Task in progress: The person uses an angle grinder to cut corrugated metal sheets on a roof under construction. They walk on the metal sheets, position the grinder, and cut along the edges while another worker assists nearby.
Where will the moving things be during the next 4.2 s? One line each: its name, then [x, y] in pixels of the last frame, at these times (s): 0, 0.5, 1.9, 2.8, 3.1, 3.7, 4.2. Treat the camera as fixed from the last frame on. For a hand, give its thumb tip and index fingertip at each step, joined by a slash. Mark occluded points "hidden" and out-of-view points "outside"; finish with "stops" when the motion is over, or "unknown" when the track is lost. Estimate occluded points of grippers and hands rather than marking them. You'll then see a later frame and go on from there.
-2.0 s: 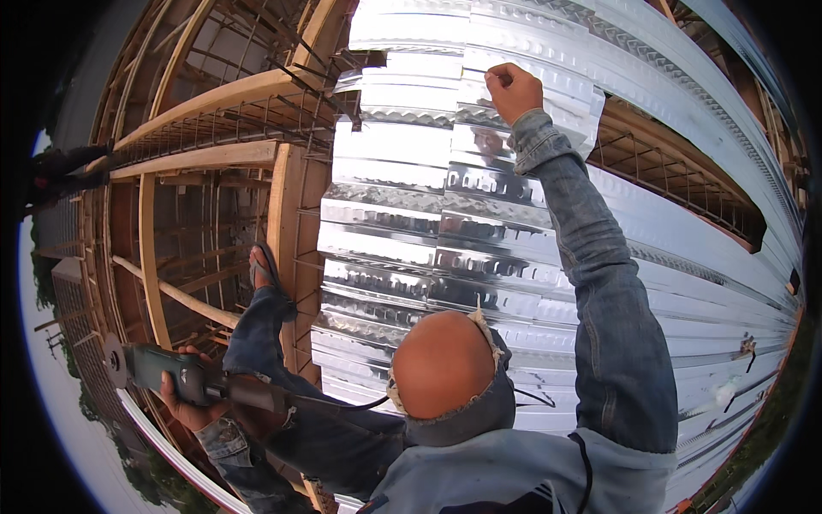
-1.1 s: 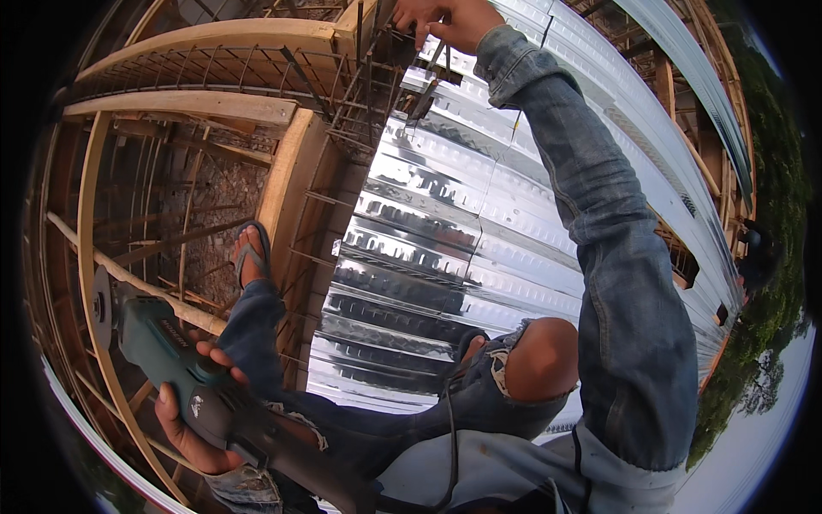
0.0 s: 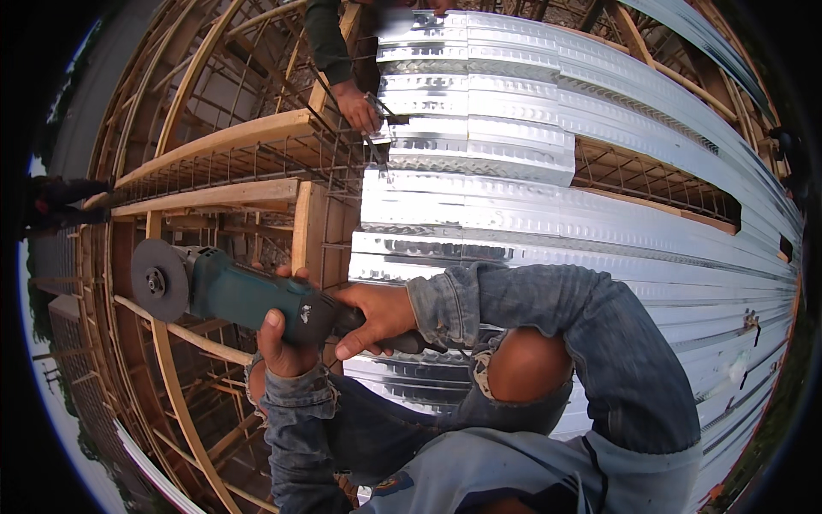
green angle grinder: [250, 301] [248, 305] [582, 224] [586, 271] [585, 278] [595, 281] [591, 282]
left hand: [272, 315]/[258, 264] [270, 315]/[258, 271] [361, 132]/[349, 134] [376, 134]/[376, 125] [377, 132]/[381, 120] [373, 137]/[380, 130] [365, 151]/[344, 131]
right hand: [339, 356]/[336, 338] [334, 354]/[338, 342] [554, 282]/[566, 266] [555, 332]/[569, 321] [556, 335]/[571, 324] [562, 339]/[576, 329] [561, 333]/[575, 319]

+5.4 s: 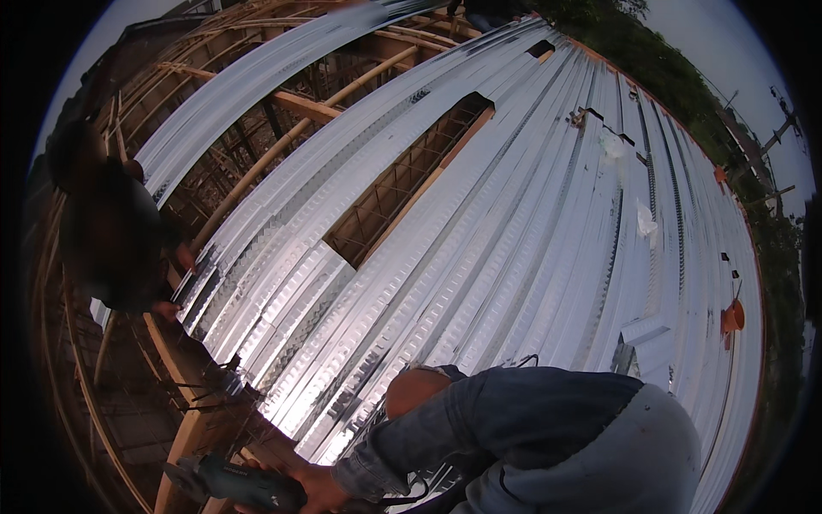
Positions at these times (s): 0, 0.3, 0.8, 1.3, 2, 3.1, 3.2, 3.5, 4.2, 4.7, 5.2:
green angle grinder: [242, 484] [245, 480] [244, 466] [254, 470] [482, 182] [563, 337] stops
short corrugated metal sheet: [337, 308] [337, 308] [337, 308] [337, 308] [337, 308] [337, 308] [337, 308] [356, 337] [530, 158] [730, 276] [670, 314]
left hand: [246, 451]/[248, 425] [245, 448]/[253, 423] [239, 450]/[255, 429] [243, 472]/[264, 454] [307, 421]/[289, 404] [401, 386]/[368, 367] [393, 387]/[359, 374] [353, 387]/[353, 393] [366, 358]/[367, 363] [330, 361]/[329, 367] [356, 375]/[341, 371]
right hand: outside/[256, 478] outside/[267, 468] [300, 504]/[267, 455] [290, 501]/[272, 456] [468, 229]/[476, 228] [445, 324]/[445, 303] [439, 328]/[438, 306] [409, 324]/[421, 319] [625, 127]/[632, 135] [789, 265]/[802, 258] [481, 388]/[482, 375]

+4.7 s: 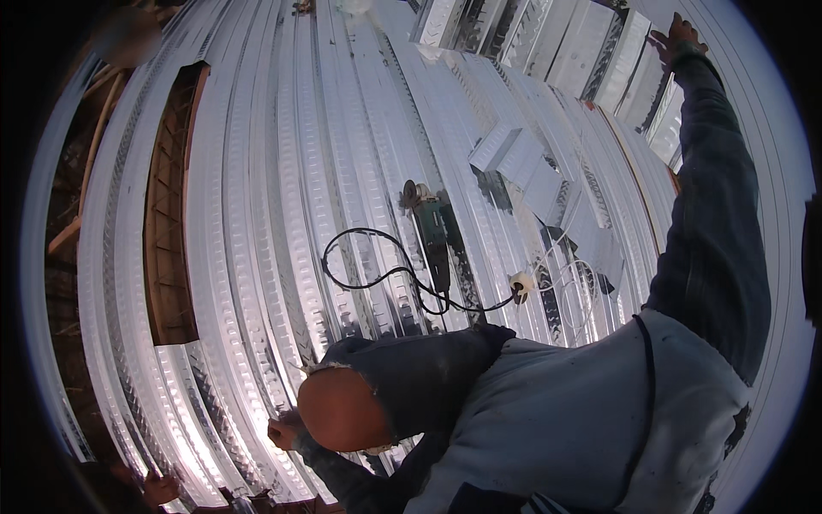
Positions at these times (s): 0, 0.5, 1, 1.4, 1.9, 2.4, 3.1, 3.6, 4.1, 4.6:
short corrugated metal sheet: [565, 51] [511, 124] hidden hidden hidden hidden hidden hidden hidden hidden
left hand: [264, 421]/[271, 423] [289, 412]/[279, 420] [297, 397]/[280, 410] [296, 397]/[279, 409] [319, 431]/[310, 442] [319, 434]/[309, 443] [321, 437]/[310, 445] [322, 443]/[309, 452] [335, 428]/[310, 447] [322, 432]/[290, 432]
right hand: [647, 20]/[662, 10] [377, 337]/[368, 322] [286, 332]/[265, 321] [271, 354]/[252, 343] [271, 345]/[251, 337] [240, 388]/[219, 377] [220, 425]/[208, 426] [229, 432]/[211, 425] [420, 195]/[427, 175] [451, 206]/[461, 192]

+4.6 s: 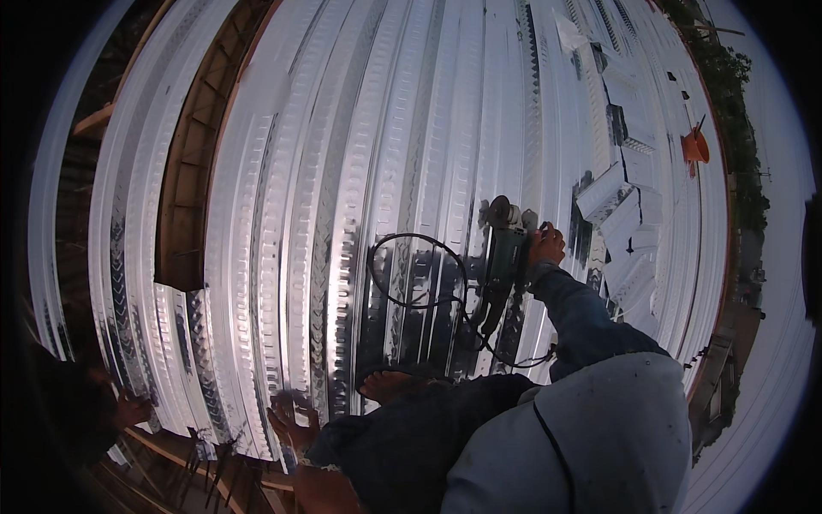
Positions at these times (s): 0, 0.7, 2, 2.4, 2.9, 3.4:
left hand: [307, 413]/[275, 404] [295, 394]/[277, 384] [279, 461]/[278, 467] [293, 445]/[299, 447] stops
right hand: [532, 234]/[548, 223] [530, 220]/[549, 207] [534, 187]/[547, 175] [255, 238]/[246, 223] [293, 415]/[275, 410] [301, 412]/[287, 403]

